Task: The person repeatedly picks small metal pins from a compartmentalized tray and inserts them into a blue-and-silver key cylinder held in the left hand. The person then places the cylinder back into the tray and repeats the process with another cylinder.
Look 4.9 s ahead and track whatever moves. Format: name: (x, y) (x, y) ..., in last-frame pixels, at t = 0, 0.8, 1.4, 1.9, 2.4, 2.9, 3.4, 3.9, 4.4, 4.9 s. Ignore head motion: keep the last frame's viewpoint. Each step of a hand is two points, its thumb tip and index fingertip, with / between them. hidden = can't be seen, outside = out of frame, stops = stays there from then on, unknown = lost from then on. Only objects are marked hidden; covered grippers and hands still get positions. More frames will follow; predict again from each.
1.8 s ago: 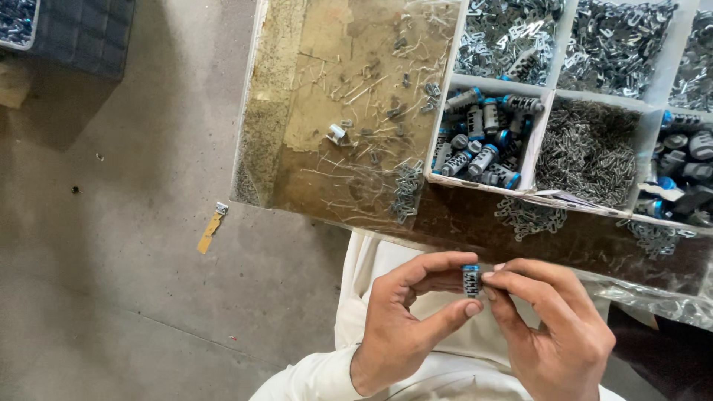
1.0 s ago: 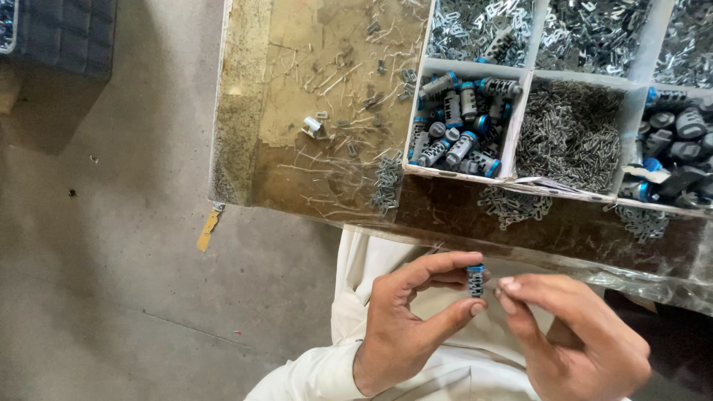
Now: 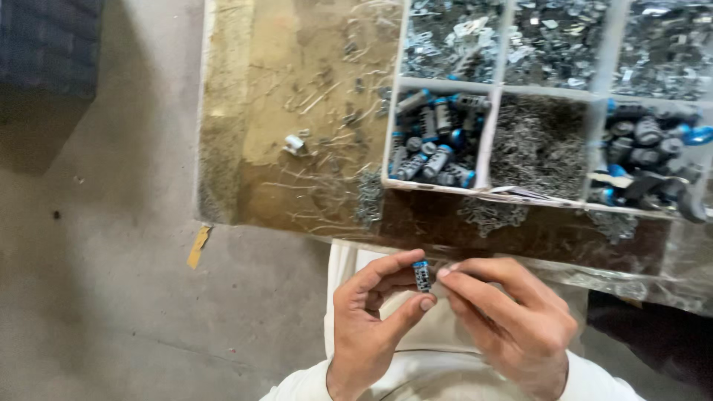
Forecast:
blue-and-silver key cylinder: (422, 276) (481, 300) (490, 295) (502, 298) (509, 300) (504, 299) (478, 290) (493, 298) (497, 297) (502, 316)
left hand: (431, 299)/(419, 255) (485, 327)/(479, 274) (497, 324)/(488, 275) (510, 329)/(501, 277) (514, 328)/(509, 276) (510, 330)/(506, 273) (486, 318)/(474, 268) (500, 327)/(490, 272) (496, 324)/(496, 270) (500, 334)/(501, 302)
right hand: (451, 284)/(452, 266) (492, 309)/(504, 295) (578, 263)/(588, 240) (541, 304)/(550, 289) (526, 315)/(540, 301) (533, 316)/(530, 291) (517, 278)/(528, 257) (527, 312)/(538, 295) (515, 306)/(523, 280) (593, 283)/(621, 253)

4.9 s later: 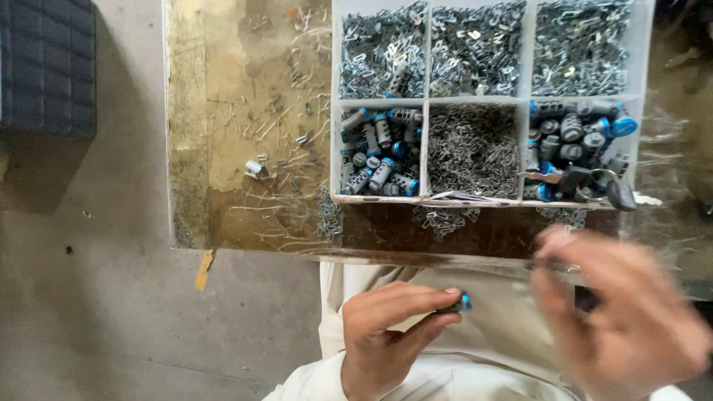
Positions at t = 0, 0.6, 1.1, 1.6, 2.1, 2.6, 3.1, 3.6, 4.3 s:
bunch of black-headed keys: (594, 184) (622, 160) (528, 292) (505, 295) hidden hidden hidden hidden hidden
blue-and-silver key cylinder: hidden hidden hidden hidden hidden (467, 217) (472, 234) (492, 122) (488, 131)
left hand: (457, 320)/(453, 289) (453, 312)/(453, 286) (455, 312)/(457, 285) (465, 314)/(459, 265) (390, 160)/(389, 128) (461, 248)/(468, 219) (473, 258)/(467, 203) (481, 140)/(513, 93) (484, 164)/(495, 97)
right hand: (528, 263)/(548, 232) (634, 183)/(654, 173) (524, 289)/(528, 269) (476, 312)/(471, 285) (533, 260)/(559, 198) (502, 268)/(508, 211) (494, 257)/(504, 212) (508, 156)/(518, 125) (515, 149)/(526, 134)

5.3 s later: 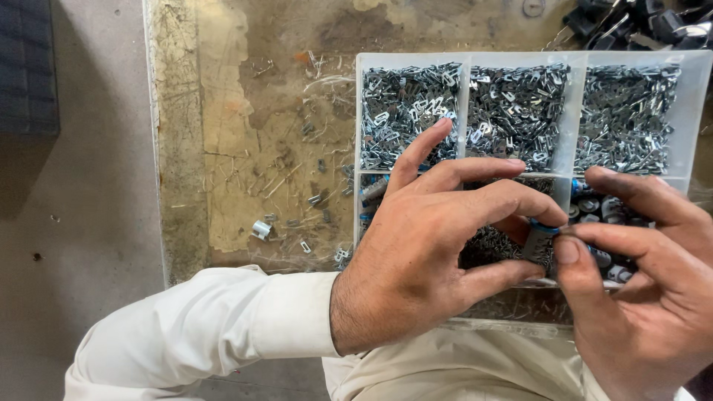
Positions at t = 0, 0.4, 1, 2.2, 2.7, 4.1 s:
left hand: (535, 282)/(556, 219) (524, 272)/(554, 210) (531, 277)/(555, 212) (532, 282)/(555, 217) (537, 284)/(554, 220) (530, 273)/(553, 208)
right hand: (565, 241)/(575, 237) (560, 253)/(571, 248) (548, 247)/(567, 235) (573, 249)/(583, 252) stops

